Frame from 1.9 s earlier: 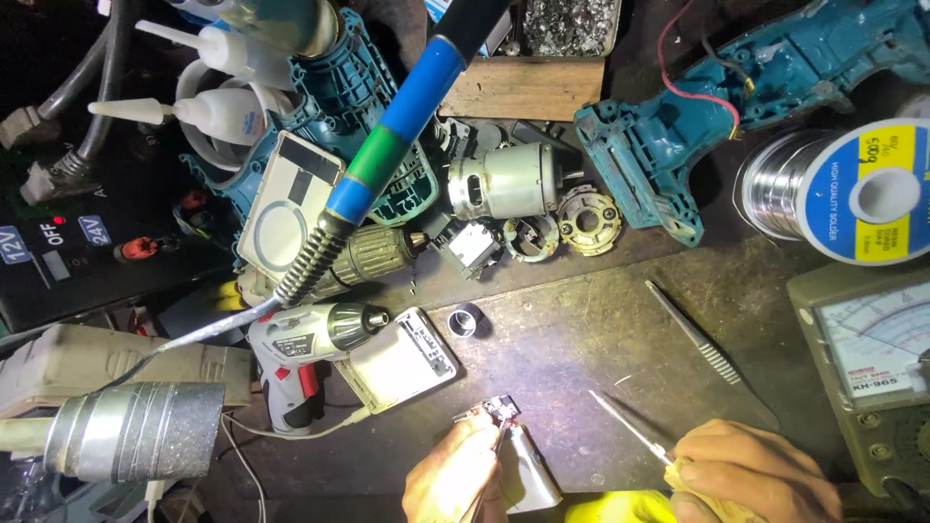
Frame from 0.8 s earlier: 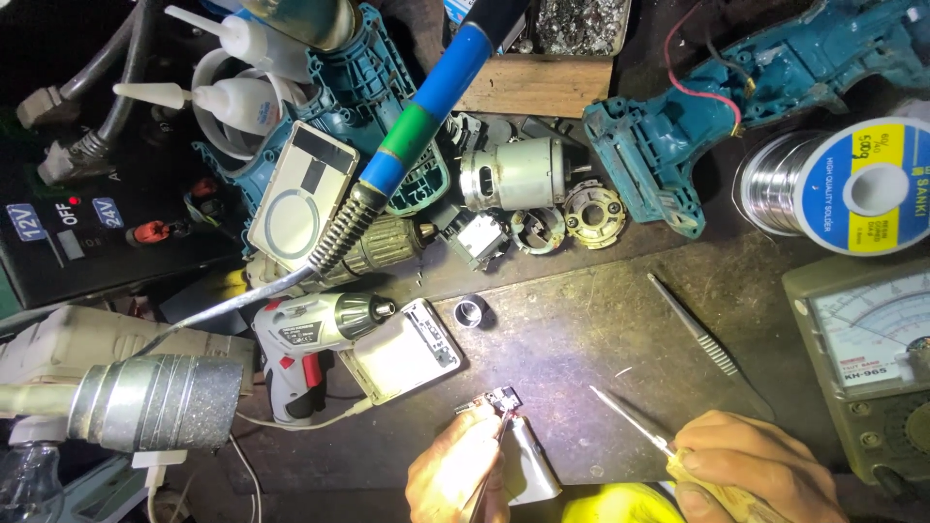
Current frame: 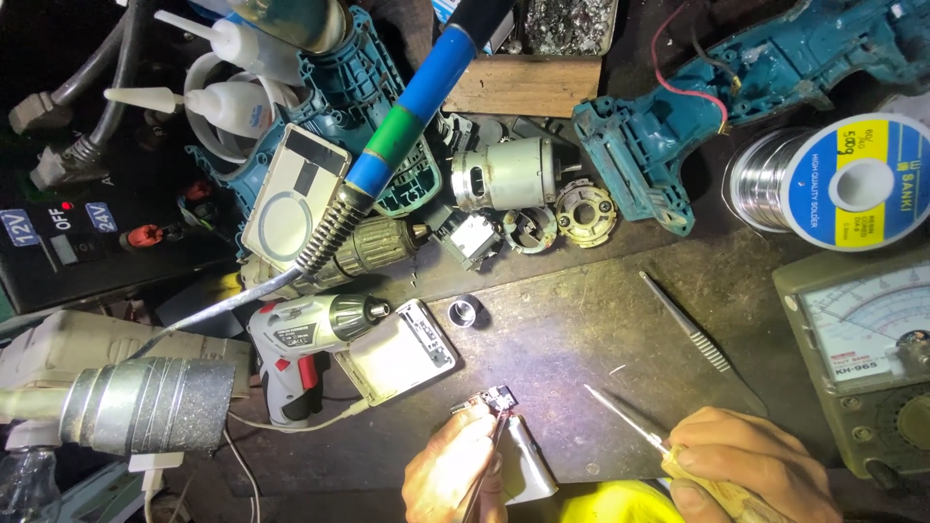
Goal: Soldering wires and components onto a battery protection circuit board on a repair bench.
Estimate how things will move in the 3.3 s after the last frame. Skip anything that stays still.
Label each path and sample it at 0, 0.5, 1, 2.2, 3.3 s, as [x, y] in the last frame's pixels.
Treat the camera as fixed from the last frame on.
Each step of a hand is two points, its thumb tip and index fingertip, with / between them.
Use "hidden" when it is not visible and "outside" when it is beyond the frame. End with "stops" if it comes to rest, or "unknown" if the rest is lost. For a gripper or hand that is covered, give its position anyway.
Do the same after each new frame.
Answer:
soldering iron with yellowish handle: [677, 461] [677, 459] [677, 461] [705, 477] outside
smooth metal tweezers: [484, 468] [484, 467] [484, 468] [438, 491] [419, 458]
left hand: [496, 454]/[491, 436] [498, 460]/[491, 439] [501, 451]/[493, 439] [478, 462]/[480, 453] [450, 452]/[460, 444]
right hand: [673, 468]/[681, 453] [675, 473]/[682, 452] [672, 471]/[680, 451] [683, 472]/[693, 451] outside/[656, 495]

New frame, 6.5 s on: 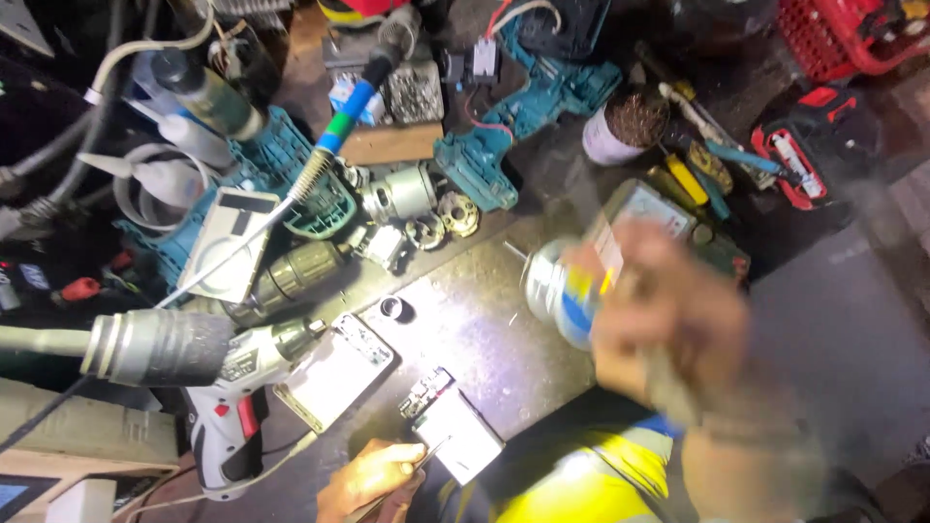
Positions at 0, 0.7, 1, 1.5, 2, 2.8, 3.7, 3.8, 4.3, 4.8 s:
soldering iron with yellowish handle: [666, 370] [679, 404] [624, 425] [624, 433] [604, 439] [714, 494] [661, 423] [658, 423] stops
smooth metal tweezers: [387, 491] [539, 511] [538, 517] [533, 452] outside [549, 509] [547, 498] stops
solder wire spool with blue and yellow label: [570, 295] [561, 379] [544, 384] [571, 370] [546, 369] [563, 375] stops
left hand: [419, 465]/[415, 467] [548, 509]/[552, 510] [547, 513]/[556, 513] [551, 452]/[563, 450] outside [573, 498]/[566, 481] [569, 488]/[563, 470] stops
right hand: [635, 267]/[620, 267] [600, 415]/[653, 413] [567, 412]/[618, 433] [564, 418]/[619, 443] [577, 424]/[580, 432] [702, 485]/[672, 474] [636, 418]/[650, 416] [634, 416]/[647, 415] [626, 417]/[643, 414] [624, 414]/[640, 413]

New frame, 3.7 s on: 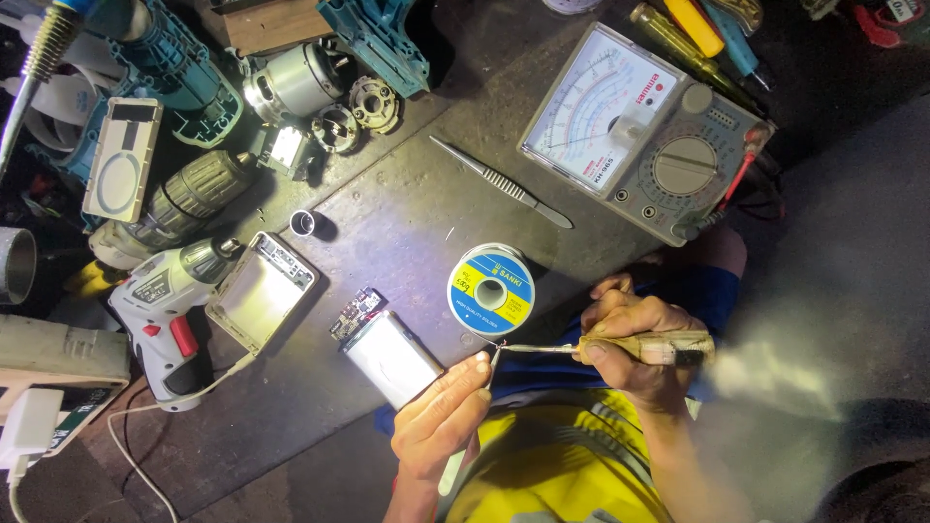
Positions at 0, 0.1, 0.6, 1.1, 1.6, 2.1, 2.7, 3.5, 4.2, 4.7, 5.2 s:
left hand: [498, 416]/[493, 396] [496, 415]/[493, 396] [501, 416]/[493, 393] [501, 409]/[494, 391] [497, 411]/[493, 391] [496, 412]/[492, 393] [500, 410]/[491, 390] [500, 409]/[489, 390] [497, 406]/[487, 390] [503, 408]/[486, 387] [475, 409]/[478, 401]
right hand: [587, 342]/[606, 340] [585, 340]/[604, 338] [577, 340]/[598, 337] [576, 337]/[595, 336] [575, 336]/[593, 335] [573, 339]/[593, 335] [572, 336]/[593, 335] [572, 340]/[591, 336] [573, 336]/[592, 336] [572, 337]/[591, 335] [649, 364]/[645, 340]

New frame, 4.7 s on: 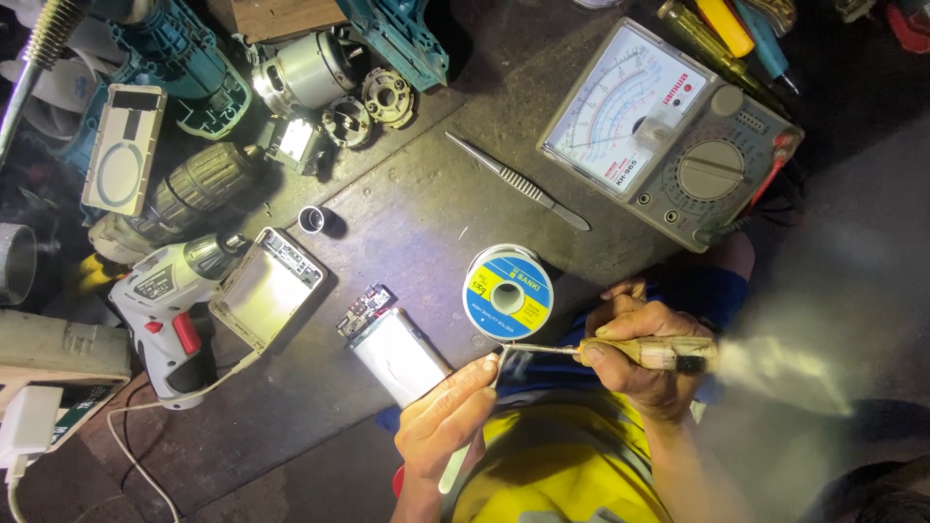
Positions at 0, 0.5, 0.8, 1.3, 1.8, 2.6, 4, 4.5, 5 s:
soldering iron with yellowish handle: [620, 352] [649, 358] [635, 356] [525, 318] [527, 398] [449, 335] [433, 309] [424, 289] [433, 291]
smooth metal tweezers: [474, 424] [469, 431] [426, 472] [340, 458] [281, 398] [287, 366] [298, 347] stops
solder wire spool with blue and yellow label: [507, 293] [507, 293] [507, 293] [500, 274] [507, 225] stops
left hand: [514, 412]/[498, 391] [486, 413]/[490, 406] [444, 458]/[450, 453] [372, 440]/[366, 435] [314, 380]/[309, 369] [311, 349]/[317, 340] [330, 325]/[329, 321] [332, 319]/[338, 315] [332, 317]/[335, 314]
right hand: [586, 341]/[605, 340] [665, 370]/[662, 346] [606, 379]/[618, 371] [458, 310]/[495, 300] [500, 393]/[519, 349] [420, 344]/[426, 327] [404, 314]/[414, 305] [400, 291]/[403, 281] [409, 293]/[410, 280]

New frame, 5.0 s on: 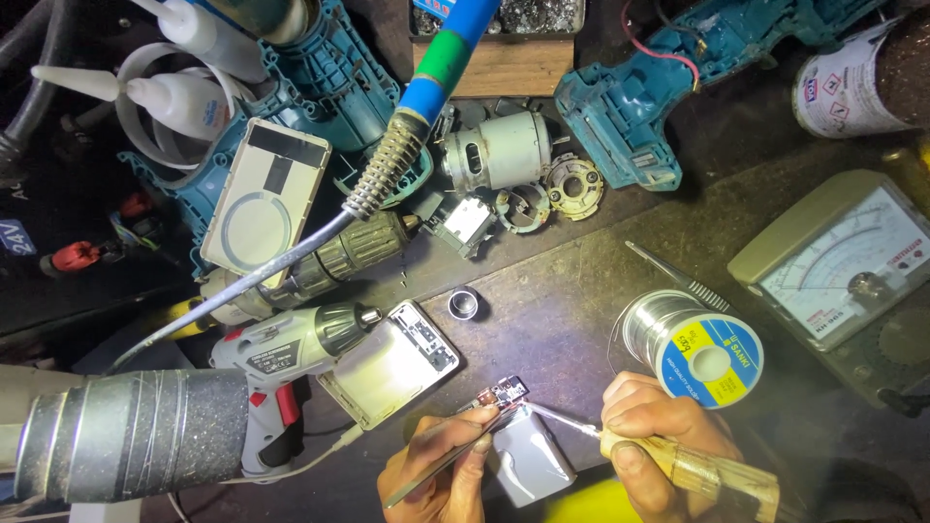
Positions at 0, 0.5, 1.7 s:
right hand: [617, 446]/[615, 428] [617, 444]/[612, 428] [594, 433]/[592, 419]

